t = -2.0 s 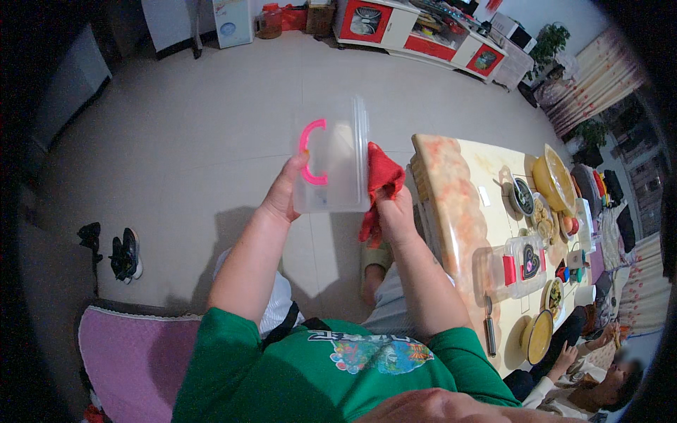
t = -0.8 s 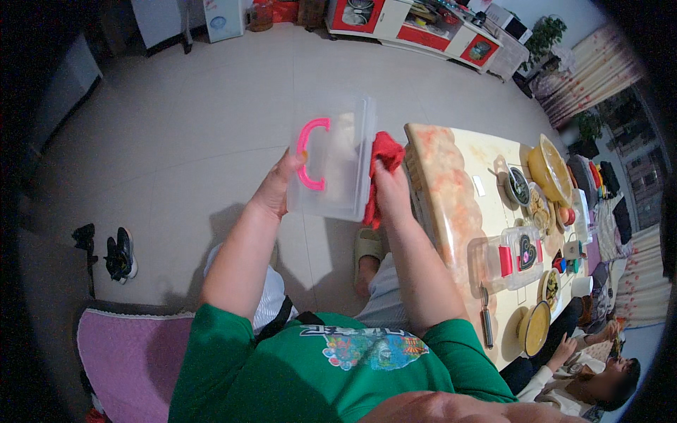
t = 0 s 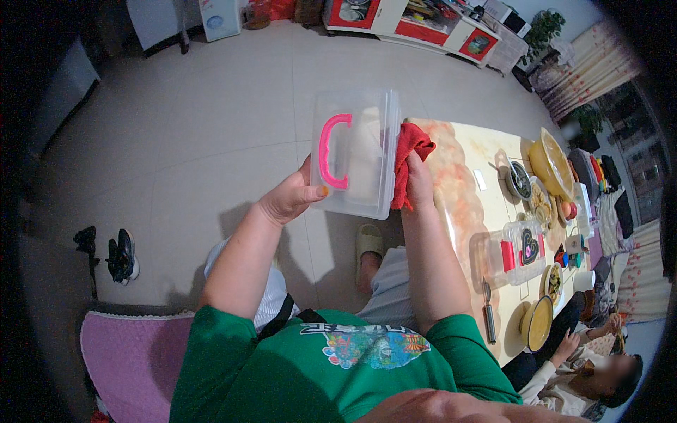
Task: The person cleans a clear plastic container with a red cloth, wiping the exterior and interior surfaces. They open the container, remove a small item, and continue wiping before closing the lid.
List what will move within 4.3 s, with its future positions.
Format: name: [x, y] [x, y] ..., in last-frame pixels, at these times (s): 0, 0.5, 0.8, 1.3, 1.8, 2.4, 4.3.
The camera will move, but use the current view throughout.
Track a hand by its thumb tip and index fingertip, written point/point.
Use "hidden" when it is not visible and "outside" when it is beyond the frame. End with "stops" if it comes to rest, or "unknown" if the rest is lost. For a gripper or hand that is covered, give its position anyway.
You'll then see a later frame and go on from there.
clear plastic container with pink handle: [354, 153] [350, 146] [316, 120] [331, 131] [333, 134] [343, 142] [360, 123]
red cloth: [410, 151] [409, 152] [375, 162] [386, 156] [389, 158] [396, 153] [391, 174]
left hand: [327, 189]/[338, 147] [312, 169]/[339, 153] [286, 147]/[311, 130] [300, 151]/[321, 140] [308, 150]/[328, 147] [319, 157]/[329, 149] [302, 156]/[300, 128]
right hand: [405, 144]/[392, 138] [399, 147]/[395, 140] [368, 162]/[366, 152] [375, 164]/[375, 143] [378, 163]/[375, 140] [386, 153]/[379, 145] [394, 141]/[390, 139]

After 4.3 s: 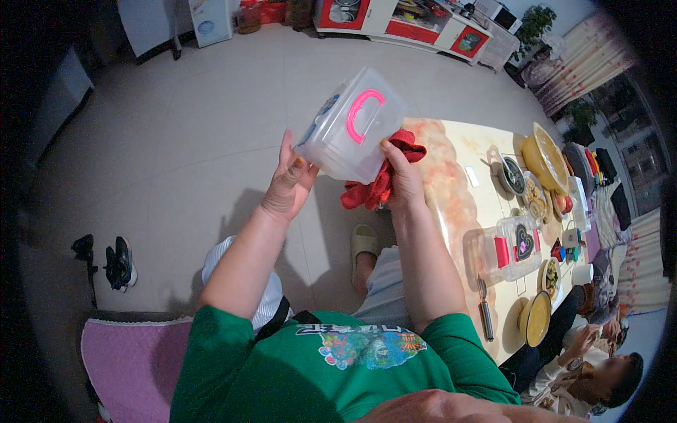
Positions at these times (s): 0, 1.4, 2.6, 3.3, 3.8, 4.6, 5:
clear plastic container with pink handle: [351, 125] [351, 142] [315, 123] [309, 121] [338, 149] [334, 151] [326, 147]
red cloth: [383, 174] [398, 166] [355, 185] [396, 162] [384, 144] [392, 154] [369, 150]
left hand: [294, 159]/[292, 131] [322, 166]/[305, 143] [289, 163]/[291, 129] [267, 128]/[297, 123] [312, 165]/[330, 153] [297, 187]/[325, 153] [278, 173]/[327, 155]
right hand: [385, 141]/[382, 139] [403, 138]/[402, 138] [349, 159]/[355, 161] [397, 139]/[410, 134] [376, 154]/[375, 128] [385, 160]/[396, 146] [373, 183]/[370, 143]

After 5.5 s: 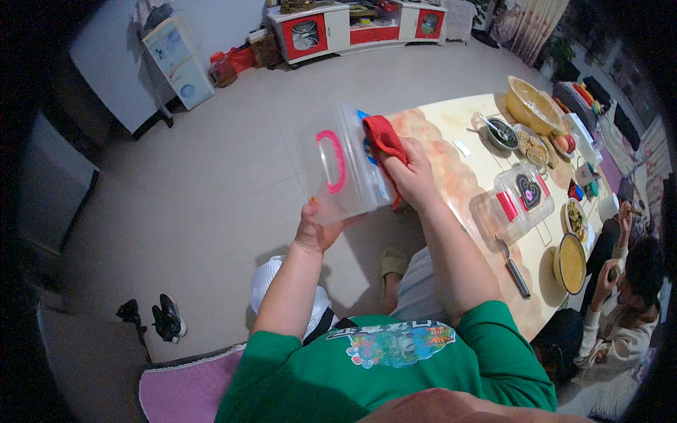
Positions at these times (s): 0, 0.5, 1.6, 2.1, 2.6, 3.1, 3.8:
clear plastic container with pink handle: [346, 164] [342, 167] [347, 176] [310, 167] [312, 169] [319, 173] [345, 185]
red cloth: [384, 141] [388, 139] [364, 153] [340, 179] [349, 169] [355, 162] [367, 190]
left hand: [309, 197]/[341, 171] [306, 205]/[333, 175] [323, 199]/[321, 175] [304, 188]/[314, 172] [297, 187]/[311, 172] [306, 192]/[320, 173] [303, 207]/[328, 188]
right hand: [381, 163]/[376, 143] [384, 152]/[380, 135] [367, 174]/[373, 146] [354, 193]/[351, 162] [358, 182]/[354, 165] [362, 182]/[359, 160] [352, 170]/[346, 176]

